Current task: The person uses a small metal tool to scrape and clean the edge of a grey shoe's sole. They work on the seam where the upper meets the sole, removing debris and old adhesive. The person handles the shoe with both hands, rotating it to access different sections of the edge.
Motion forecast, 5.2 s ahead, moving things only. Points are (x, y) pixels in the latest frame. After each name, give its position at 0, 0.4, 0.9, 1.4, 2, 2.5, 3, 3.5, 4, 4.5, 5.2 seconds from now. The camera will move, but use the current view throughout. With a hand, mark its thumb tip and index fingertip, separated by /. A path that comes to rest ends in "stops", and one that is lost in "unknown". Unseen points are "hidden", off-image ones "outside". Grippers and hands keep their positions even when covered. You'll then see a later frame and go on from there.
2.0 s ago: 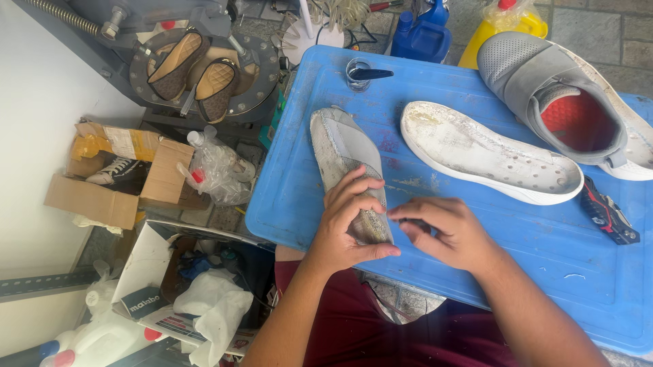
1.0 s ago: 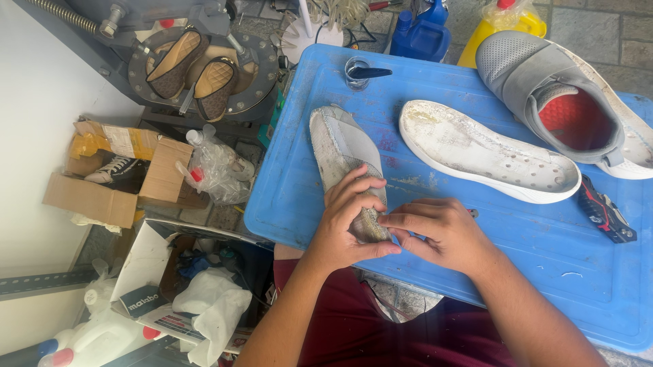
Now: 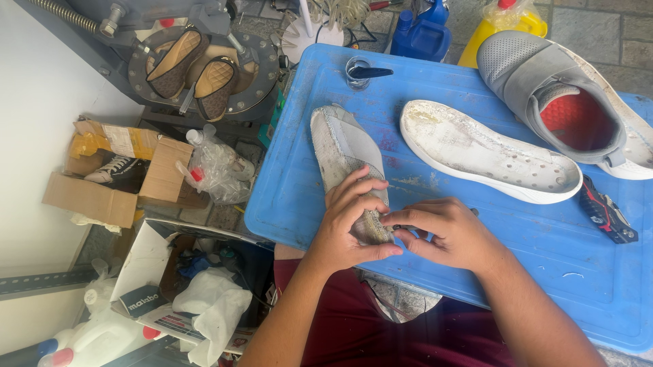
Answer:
grey shoe upper without sole: (351, 170) (351, 170) (351, 171) (350, 170) (349, 170) (354, 171) (360, 174) (377, 181) (381, 182) stops
slim metal utility cutter with red end: (434, 224) (436, 223) (428, 228) hidden hidden (439, 212) (479, 197) (500, 191) (496, 213) (487, 215) (489, 216)
left hand: (402, 253)/(384, 214) (402, 252)/(384, 213) (399, 251)/(381, 212) (400, 250)/(380, 213) (399, 249)/(379, 213) (407, 250)/(383, 213) (405, 230)/(397, 194) (435, 205)/(428, 191) (448, 204)/(448, 187) (449, 211)/(450, 199) (435, 199)/(433, 189)
right hand: (396, 238)/(385, 223) (396, 236)/(384, 221) (389, 234)/(380, 219) (387, 232)/(379, 218) (386, 231)/(378, 216) (416, 210)/(414, 198) (455, 196)/(449, 179) (480, 193)/(477, 185) (464, 208)/(452, 182) (460, 207)/(458, 191) (461, 204)/(457, 188)

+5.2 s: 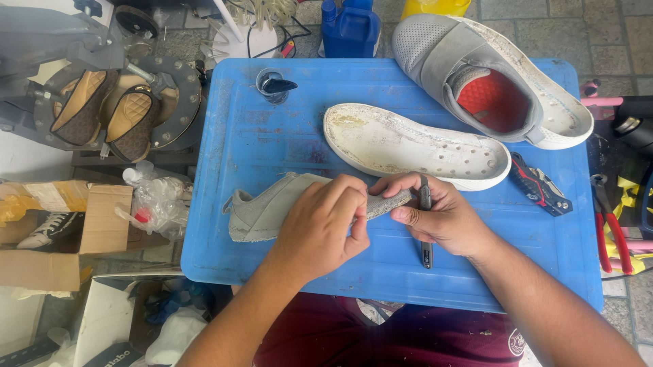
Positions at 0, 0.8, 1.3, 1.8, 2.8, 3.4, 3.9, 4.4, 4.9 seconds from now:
grey shoe upper without sole: (309, 207) (309, 207) (311, 209) (313, 204) (316, 204) (316, 202) (319, 200) stops
slim metal utility cutter with red end: (425, 223) (426, 223) (425, 224) (427, 224) (453, 203) (434, 210) (454, 191) (439, 200) (441, 200)
left hand: (362, 220)/(356, 212) (361, 227)/(362, 220) (374, 225)/(364, 208) (376, 222)/(376, 197) (395, 217)/(383, 193) (399, 215)/(392, 197) (402, 217)/(389, 183) (404, 220)/(398, 192) (403, 218)/(398, 192)
right hand: (397, 214)/(390, 198) (398, 216)/(391, 200) (395, 218)/(389, 203) (396, 214)/(389, 196) (420, 212)/(414, 199) (410, 214)/(413, 201) (443, 198)/(445, 189) (418, 211)/(418, 201) (418, 206)/(413, 199)

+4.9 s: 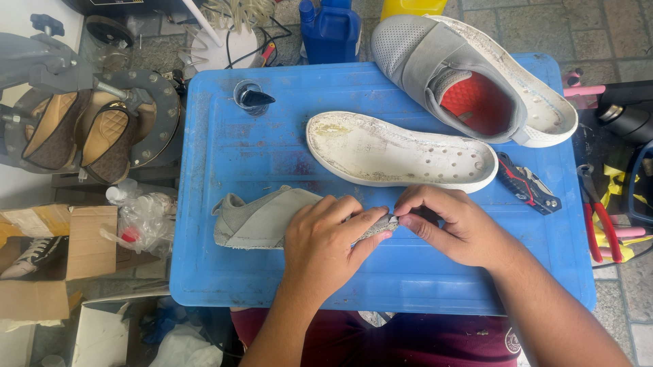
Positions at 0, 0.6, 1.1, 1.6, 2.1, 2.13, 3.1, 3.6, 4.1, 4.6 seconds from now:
right hand: (405, 222)/(400, 215) (406, 223)/(401, 216) (398, 232)/(401, 218) (396, 233)/(400, 223) (400, 240)/(404, 226) (400, 240)/(404, 227) (400, 228)/(403, 216) (397, 228)/(400, 216) (395, 235)/(403, 224) (403, 227)/(409, 218)

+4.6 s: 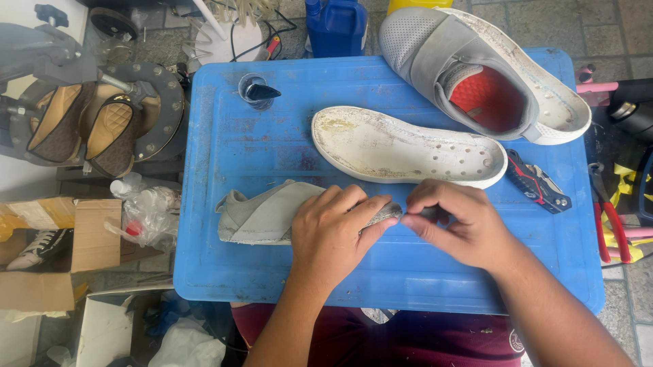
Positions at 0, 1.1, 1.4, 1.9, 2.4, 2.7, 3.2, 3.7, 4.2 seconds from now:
slim metal utility cutter with red end: (437, 214) hidden hidden (453, 201) (455, 201) (440, 207) (432, 214) (423, 220) (425, 219)
left hand: (393, 223)/(386, 200) (396, 230)/(391, 208) (393, 233)/(391, 210) (392, 233)/(395, 211) (389, 229)/(394, 209) (393, 231)/(392, 208) (394, 232)/(383, 209) (388, 224)/(374, 212) (387, 223)/(373, 210)
right hand: (409, 223)/(415, 213) (405, 226)/(413, 215) (403, 230)/(410, 222) (402, 236)/(421, 227) (410, 243)/(426, 233) (413, 222)/(411, 206) (413, 224)/(411, 214) (400, 235)/(392, 217) (397, 230)/(391, 212)

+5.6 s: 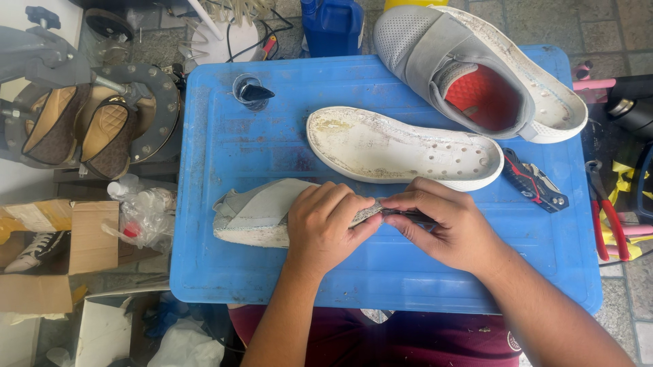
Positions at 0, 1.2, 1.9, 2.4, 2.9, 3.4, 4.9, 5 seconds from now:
slim metal utility cutter with red end: (422, 219) hidden hidden (454, 205) (452, 204) (449, 206) stops
left hand: (382, 217)/(367, 205) (380, 207)/(366, 199) (386, 225)/(372, 204) (385, 238)/(374, 216) (386, 241)/(375, 220) (384, 237)/(371, 219) stops
right hand: (392, 223)/(386, 206) (387, 214)/(382, 199) (407, 218)/(403, 203) (402, 240)/(393, 224) (397, 240)/(390, 226) (399, 239)/(380, 225) (395, 237)/(385, 223) (395, 231)/(385, 219)

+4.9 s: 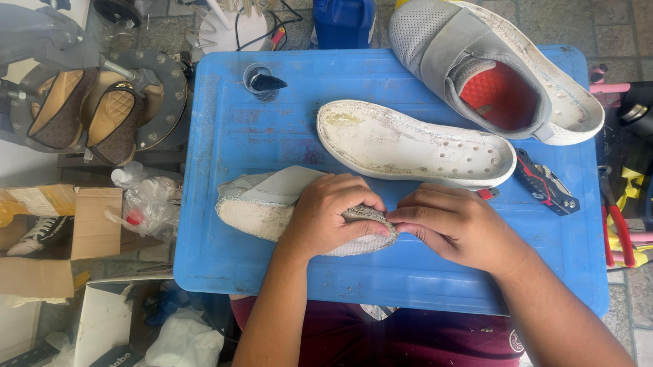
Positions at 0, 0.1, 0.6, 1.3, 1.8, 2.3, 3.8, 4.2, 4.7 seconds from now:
grey shoe upper without sole: (305, 210) (306, 210) (304, 211) (303, 223) (305, 253) (311, 245) (297, 203) (288, 195) (286, 194)
slim metal utility cutter with red end: (456, 204) (458, 205) (460, 205) (443, 194) (426, 227) (429, 229) (451, 194) (442, 189) (437, 186)
left hand: (390, 234)/(378, 214) (390, 234)/(376, 212) (396, 218)/(378, 198) (380, 209)/(373, 193) (365, 238)/(349, 216) (372, 243)/(360, 222) (377, 208)/(356, 188) (376, 203)/(362, 177) (377, 200)/(361, 178)
right hand: (401, 232)/(391, 218) (401, 226)/(391, 213) (403, 219)/(393, 203) (399, 199)/(394, 181) (390, 237)/(390, 227) (395, 230)/(391, 218) (403, 191)/(399, 175) (389, 200)/(380, 182) (389, 196)/(385, 179)

